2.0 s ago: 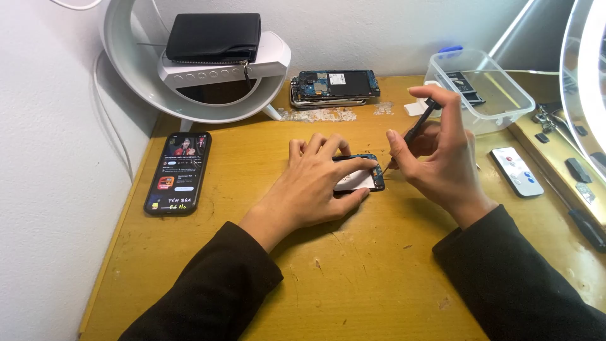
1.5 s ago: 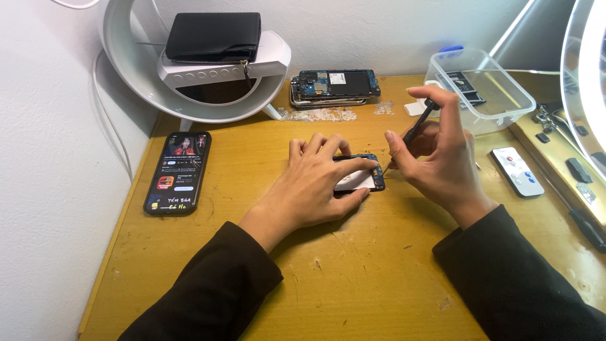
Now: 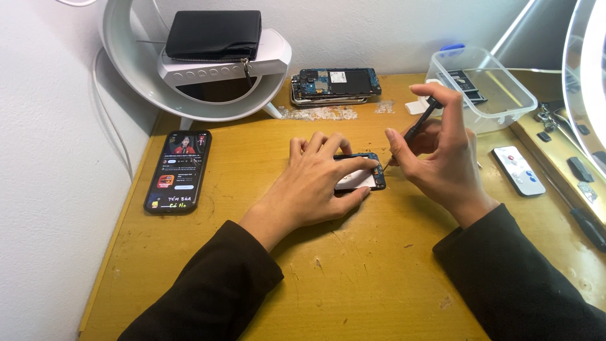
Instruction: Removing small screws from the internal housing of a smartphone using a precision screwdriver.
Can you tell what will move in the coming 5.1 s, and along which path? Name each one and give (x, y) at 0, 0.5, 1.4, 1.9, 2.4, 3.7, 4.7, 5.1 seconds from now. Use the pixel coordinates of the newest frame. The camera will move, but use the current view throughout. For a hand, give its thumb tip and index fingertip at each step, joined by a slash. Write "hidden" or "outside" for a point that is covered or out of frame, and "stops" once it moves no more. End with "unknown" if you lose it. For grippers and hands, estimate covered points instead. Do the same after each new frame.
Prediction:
black precision screwdriver: (414, 131) (412, 131) (411, 134) (403, 139) (401, 140) (399, 141) (397, 141) (393, 144)
right hand: (385, 136)/(414, 94) (383, 137)/(412, 96) (380, 142)/(410, 99) (411, 124)/(403, 99) (410, 123)/(397, 96) (402, 121)/(393, 94) (389, 125)/(391, 97) (380, 129)/(382, 108)

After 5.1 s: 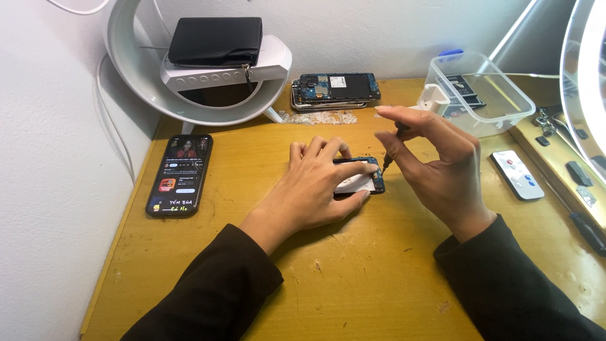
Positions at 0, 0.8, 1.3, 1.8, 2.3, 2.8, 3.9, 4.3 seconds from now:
black precision screwdriver: (392, 149) (396, 146) (392, 147) (396, 147) (394, 144) (394, 146) (424, 122) (424, 122)
right hand: (379, 133)/(381, 114) (386, 129)/(391, 100) (387, 127)/(384, 98) (385, 130)/(391, 105) (395, 125)/(390, 96) (388, 125)/(386, 106) (403, 121)/(435, 81) (402, 123)/(431, 83)

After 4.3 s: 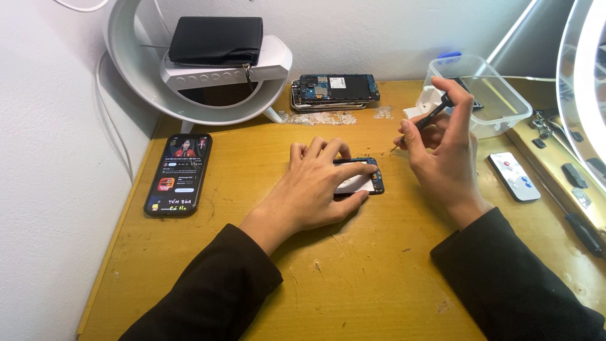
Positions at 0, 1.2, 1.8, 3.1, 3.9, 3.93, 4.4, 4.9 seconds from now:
black precision screwdriver: (423, 123) (411, 131) (409, 132) (398, 134) (387, 129) (386, 130) stops
right hand: (402, 124)/(431, 85) (387, 132)/(421, 100) (386, 134)/(417, 101) (372, 136)/(404, 103) (374, 112)/(378, 88) (376, 112)/(378, 85) (393, 112)/(383, 78) (369, 118)/(371, 94)

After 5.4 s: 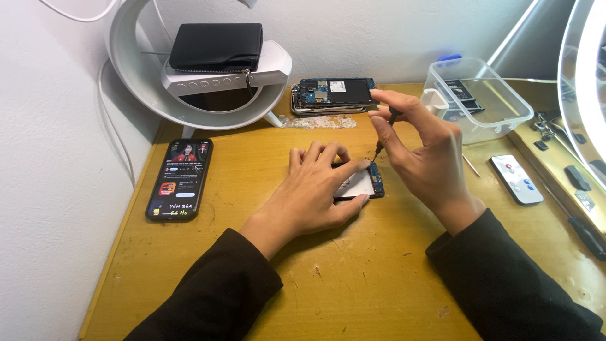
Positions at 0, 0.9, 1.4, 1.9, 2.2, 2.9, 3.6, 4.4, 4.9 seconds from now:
black precision screwdriver: (383, 138) (386, 139) (387, 135) (387, 136) (397, 126) (408, 124) (398, 129) (392, 134) (392, 135)
left hand: (366, 201)/(368, 168) (366, 201)/(369, 167) (366, 201)/(367, 168) (366, 201)/(368, 167) (367, 200)/(359, 156) (366, 199)/(355, 159) (363, 180)/(356, 165) (358, 178)/(349, 175) (357, 179)/(349, 175)
right hand: (372, 119)/(376, 94) (379, 115)/(378, 101) (397, 114)/(384, 88) (383, 111)/(380, 87) (374, 134)/(396, 81) (386, 125)/(408, 85) (374, 131)/(401, 90) (368, 136)/(397, 96) (368, 137)/(396, 97)

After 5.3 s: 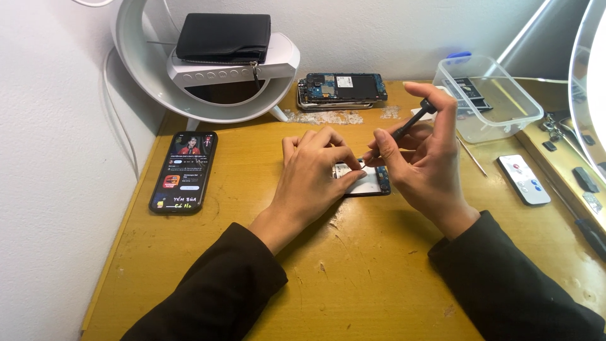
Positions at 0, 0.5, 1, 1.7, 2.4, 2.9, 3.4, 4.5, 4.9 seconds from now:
black precision screwdriver: (400, 133) (397, 134) (396, 134) (395, 135) (394, 134) (394, 128) (380, 132) (372, 138) (357, 143)
opened smartphone with white battery: (351, 180) (351, 180) (351, 180) (351, 180) (351, 179) (347, 177) (345, 183) (358, 189) (359, 190)
left hand: (365, 176)/(356, 170) (364, 176)/(356, 171) (361, 174)/(354, 172) (361, 174)/(352, 173) (361, 173)/(353, 172) (362, 180)/(341, 153) (343, 209)/(330, 167) (350, 217)/(343, 156) (352, 217)/(344, 155)
right hand: (375, 135)/(405, 95) (373, 137)/(402, 96) (369, 140)/(400, 97) (369, 141)/(398, 98) (369, 141)/(398, 98) (369, 130)/(403, 91) (355, 134)/(387, 93) (348, 144)/(372, 107) (360, 127)/(355, 97)

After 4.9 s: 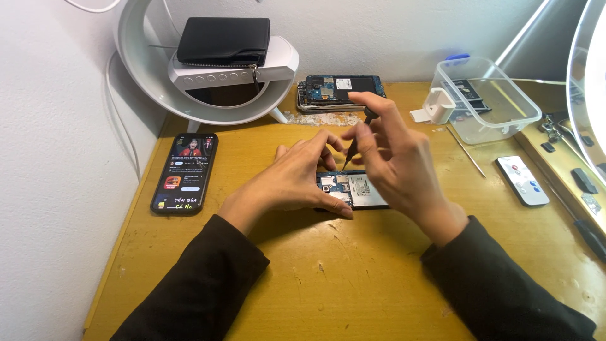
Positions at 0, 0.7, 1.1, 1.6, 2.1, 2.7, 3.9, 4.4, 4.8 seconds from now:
black precision screwdriver: (355, 144) (357, 142) (363, 143) (373, 146) (375, 142) (376, 143) (374, 146) (378, 144) (378, 142)
opened smartphone with white battery: (358, 190) (361, 189) (369, 190) (378, 191) stops
left hand: (350, 217)/(342, 156) (352, 216)/(343, 159) (362, 215)/(353, 155) (374, 217)/(361, 154) (376, 216)/(358, 154) (376, 214)/(359, 155) stops
right hand: (357, 128)/(352, 99) (353, 131)/(346, 96) (360, 129)/(346, 100) (363, 131)/(357, 105) (378, 126)/(361, 95) (370, 128)/(360, 104) (367, 135)/(358, 97) (379, 131)/(371, 83) (381, 126)/(366, 82)

